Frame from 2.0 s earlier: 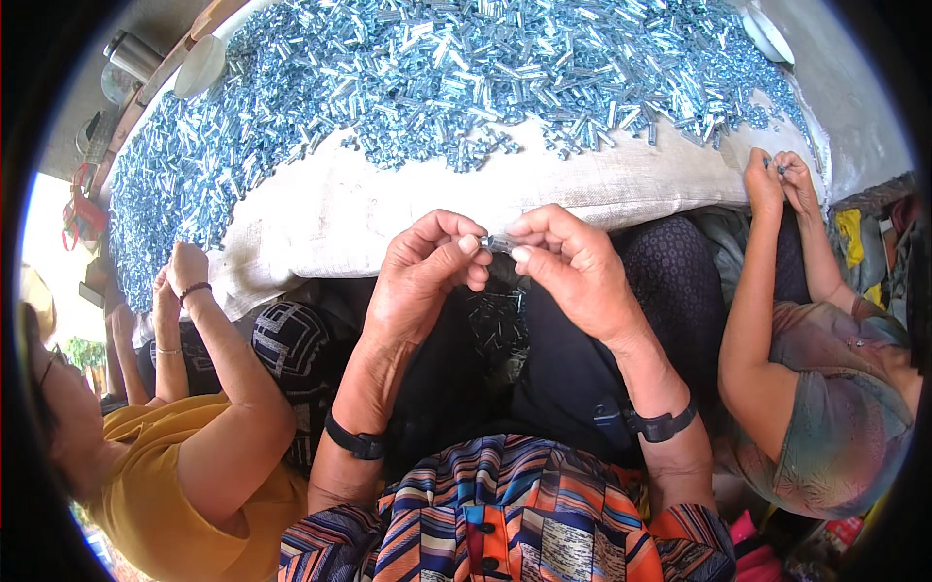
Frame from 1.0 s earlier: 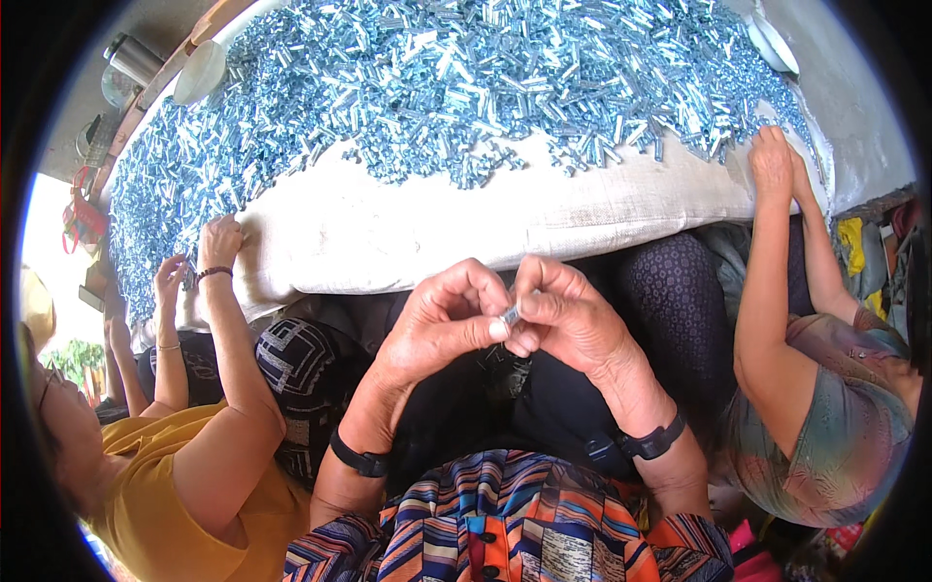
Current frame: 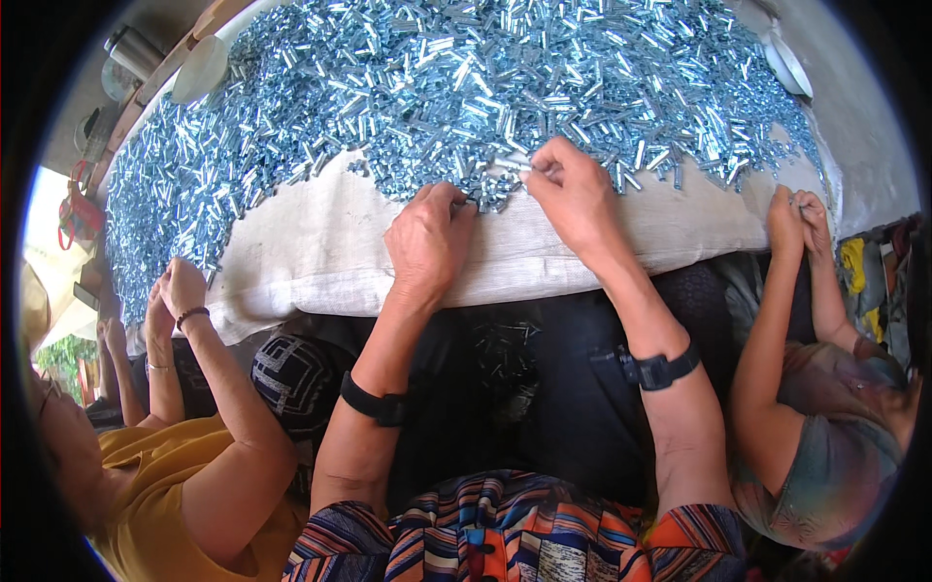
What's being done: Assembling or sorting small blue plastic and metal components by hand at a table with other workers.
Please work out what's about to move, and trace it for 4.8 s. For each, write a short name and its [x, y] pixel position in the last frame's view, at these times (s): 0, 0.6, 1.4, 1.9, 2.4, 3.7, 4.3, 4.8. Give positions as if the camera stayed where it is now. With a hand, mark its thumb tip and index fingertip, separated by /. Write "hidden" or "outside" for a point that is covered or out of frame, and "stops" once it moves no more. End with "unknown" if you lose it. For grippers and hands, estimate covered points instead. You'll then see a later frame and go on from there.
metal anchor sleeve: [514, 164] [547, 260] [548, 305] [545, 327] hidden hidden hidden hidden
small metal cone nut: hidden [499, 251] [528, 310] hidden hidden hidden hidden hidden
metal anchor sleeve: hidden hidden hidden hidden hidden [559, 269] [559, 282] [544, 292]
small metal cone nut: hidden hidden hidden hidden hidden [500, 246] [525, 281] [527, 290]
left hand: [470, 210]/[458, 203] [492, 254]/[488, 251] [521, 311]/[521, 305] [527, 333]/[519, 329] [528, 331]/[518, 327] [496, 247]/[494, 247] [512, 279]/[519, 271] [514, 288]/[523, 279]
right hand: [532, 176]/[540, 174] [572, 253]/[562, 246] [577, 299]/[571, 294] [571, 316]/[566, 318] [590, 208]/[592, 204] [571, 282]/[564, 267] [588, 272]/[584, 275] [573, 290]/[569, 288]

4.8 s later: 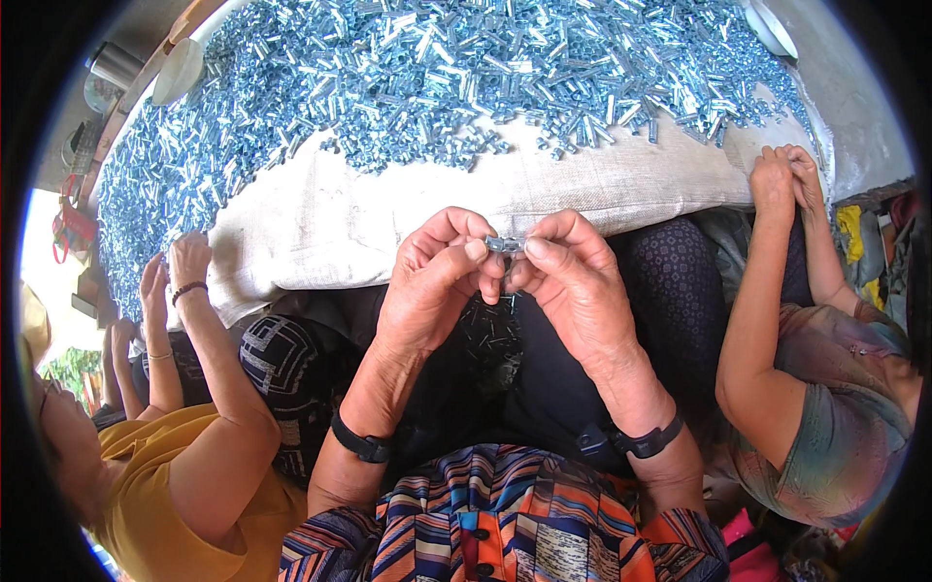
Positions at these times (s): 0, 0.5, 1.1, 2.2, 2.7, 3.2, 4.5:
metal anchor sleeve: [507, 246] [509, 291] hidden hidden hidden hidden hidden
metal anchor sleeve: hidden hidden hidden [535, 201] [511, 228] [505, 295] hidden
small metal cone nut: hidden hidden hidden [461, 198] [488, 229] hidden hidden
left hand: [475, 243]/[485, 234] [496, 295]/[501, 278] [453, 241]/[448, 244] [455, 204]/[456, 200] [484, 234]/[483, 223] [496, 319]/[490, 298] [464, 181]/[456, 174]
right hand: [537, 243]/[534, 241] [535, 276]/[535, 286] [571, 129]/[585, 110] [556, 197]/[553, 194] [537, 221]/[536, 224] [526, 279]/[521, 288] [547, 181]/[544, 171]

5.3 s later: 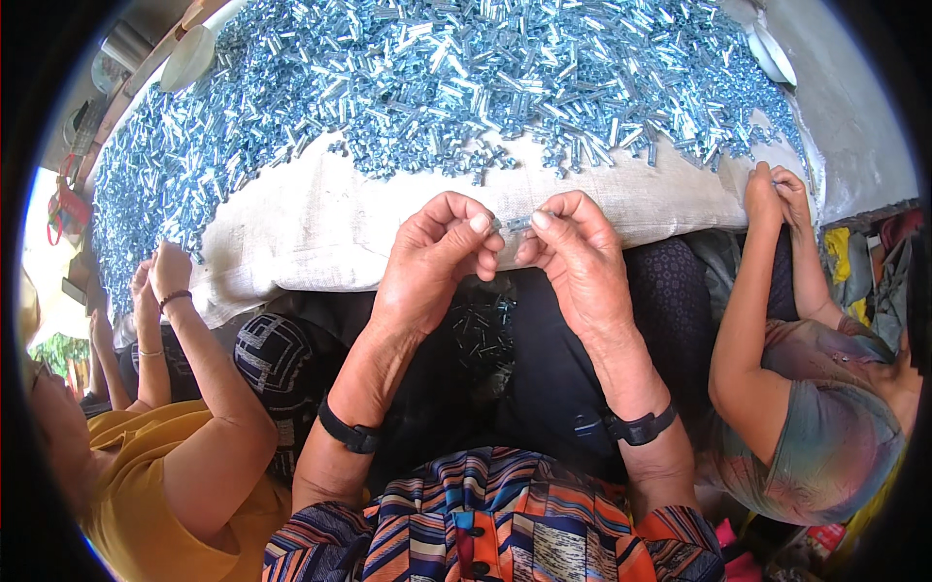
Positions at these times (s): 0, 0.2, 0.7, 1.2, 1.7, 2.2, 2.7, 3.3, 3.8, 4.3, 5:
metal anchor sleeve: [518, 223] [514, 235] [508, 263] hidden hidden hidden hidden hidden hidden hidden hidden
metal anchor sleeve: hidden hidden hidden [575, 130] [570, 142] [570, 221] [554, 290] [566, 368] [518, 370] [503, 366] [508, 362]
small metal cone nut: hidden hidden hidden hidden hidden hidden [439, 306] hidden hidden [476, 365] [492, 364]
left hand: [482, 218]/[488, 217] [485, 223]/[490, 230] [488, 247]/[495, 252] [448, 228]/[440, 229] [485, 188]/[465, 182] [451, 196]/[445, 192] [424, 286]/[434, 290] [494, 371]/[503, 383] [481, 377]/[497, 368] [472, 365]/[496, 350] [477, 360]/[489, 358]
right hand: [544, 217]/[545, 218] [541, 228]/[539, 228] [532, 261]/[533, 263] [572, 134]/[577, 126] [569, 147]/[572, 146] [593, 215]/[586, 215] [581, 286]/[574, 286] [585, 364]/[582, 363] [534, 366]/[533, 365] [522, 362]/[520, 361] [525, 363]/[525, 360]

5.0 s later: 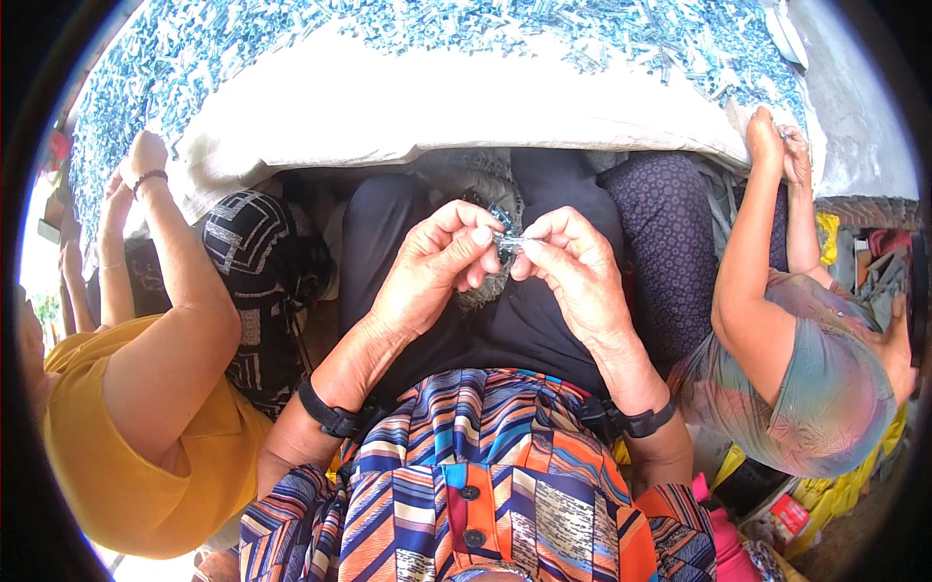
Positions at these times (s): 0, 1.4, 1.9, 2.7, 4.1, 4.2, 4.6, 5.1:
metal anchor sleeve: hidden hidden [602, 61] [578, 127] hidden hidden hidden hidden
left hand: [482, 231]/[493, 232] [498, 130]/[494, 123] [546, 68]/[542, 58] [556, 108]/[563, 108] [483, 70]/[471, 61] [486, 66]/[472, 58] [505, 67]/[486, 58] [481, 62]/[469, 57]
right hand: [531, 243]/[531, 241] [610, 98]/[610, 95] [609, 78]/[612, 72] [593, 137]/[583, 128] [609, 108]/[605, 108] [617, 84]/[615, 80] [596, 61]/[600, 52] [601, 63]/[613, 56]

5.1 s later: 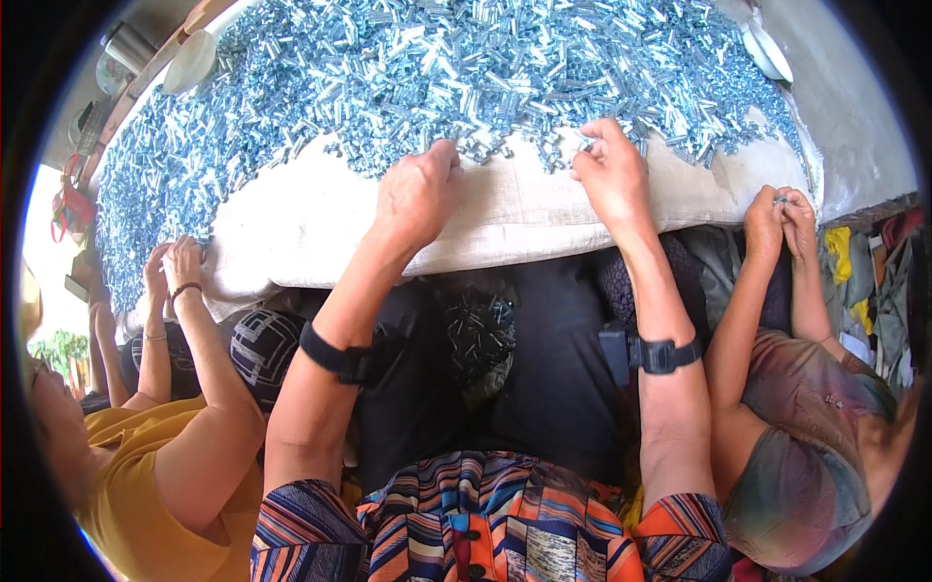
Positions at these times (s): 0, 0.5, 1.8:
metal anchor sleeve: [585, 145] [517, 238] hidden
left hand: [457, 175]/[446, 169] [485, 234]/[491, 231] [476, 165]/[472, 156]
right hand: [573, 154]/[585, 143] [544, 232]/[544, 233] [581, 178]/[583, 177]

